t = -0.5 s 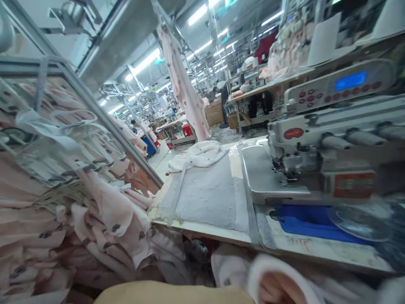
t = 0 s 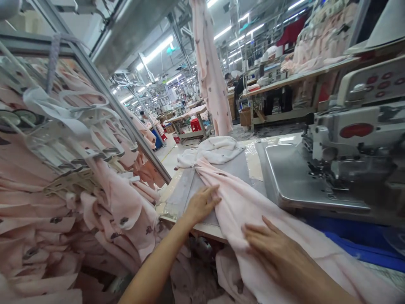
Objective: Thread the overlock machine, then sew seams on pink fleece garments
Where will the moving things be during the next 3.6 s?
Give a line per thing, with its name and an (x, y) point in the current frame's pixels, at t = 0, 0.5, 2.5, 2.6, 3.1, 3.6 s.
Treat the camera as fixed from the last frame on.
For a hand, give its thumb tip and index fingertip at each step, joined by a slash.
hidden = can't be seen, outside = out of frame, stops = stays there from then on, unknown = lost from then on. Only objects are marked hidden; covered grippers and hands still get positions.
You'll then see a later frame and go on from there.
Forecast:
pink fleece garment with bear print: (266, 236) (243, 240) (305, 227) (299, 223) (295, 217) (299, 217)
left hand: (221, 200)/(222, 191) (210, 196)/(214, 182) (298, 168)/(279, 165) (307, 176)/(290, 173) (304, 180)/(285, 177) (309, 180)/(288, 178)
right hand: (253, 251)/(242, 254) (259, 248)/(248, 227) outside unknown

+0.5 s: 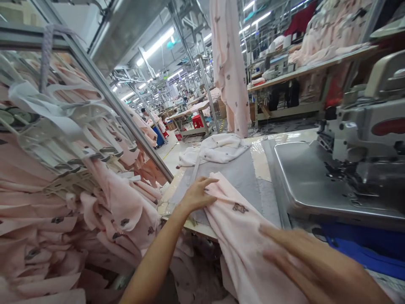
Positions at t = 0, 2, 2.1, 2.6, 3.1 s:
pink fleece garment with bear print: (250, 245) (323, 235) (315, 230) (310, 222) (314, 223)
left hand: (214, 197)/(218, 182) (315, 169)/(292, 165) (325, 177)/(303, 174) (321, 182)/(297, 178) (327, 183)/(300, 179)
right hand: (268, 255)/(256, 232) outside unknown

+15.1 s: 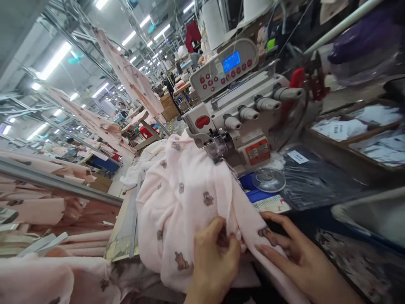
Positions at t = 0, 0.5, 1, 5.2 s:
pink fleece garment with bear print: (190, 207) (198, 220) (195, 220) (196, 137)
left hand: (230, 240)/(231, 240) outside outside unknown
right hand: (263, 242)/(259, 221) (292, 299)/outside (301, 302)/(290, 299) (293, 206)/(285, 199)

